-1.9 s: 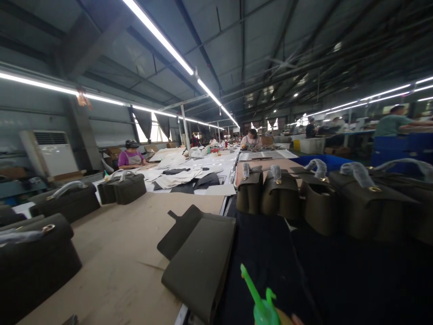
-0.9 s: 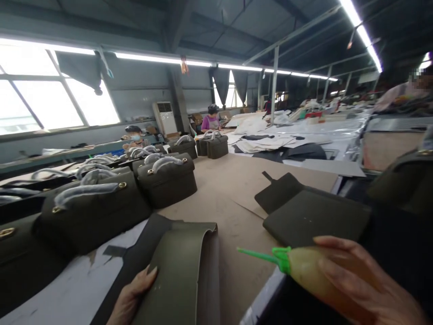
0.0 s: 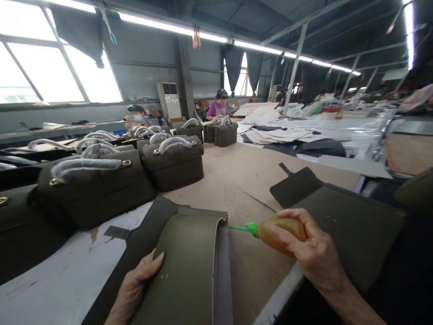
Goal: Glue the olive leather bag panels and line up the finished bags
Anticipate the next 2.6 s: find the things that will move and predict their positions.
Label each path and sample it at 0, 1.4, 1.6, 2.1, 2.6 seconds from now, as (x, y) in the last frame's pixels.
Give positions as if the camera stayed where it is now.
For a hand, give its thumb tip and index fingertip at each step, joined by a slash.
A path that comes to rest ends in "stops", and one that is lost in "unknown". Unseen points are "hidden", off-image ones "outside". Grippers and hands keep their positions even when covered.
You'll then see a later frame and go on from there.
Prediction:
glue bottle with green nozzle: (279, 233) (272, 239) (270, 235) (287, 262) (304, 293)
olive leather bag panel with flap: (181, 266) (181, 273) (182, 273) (181, 276) (181, 280)
right hand: (275, 222)/(280, 219) (268, 232)/(274, 225) (265, 228)/(270, 220) (281, 250)/(285, 245) (290, 273)/(295, 264)

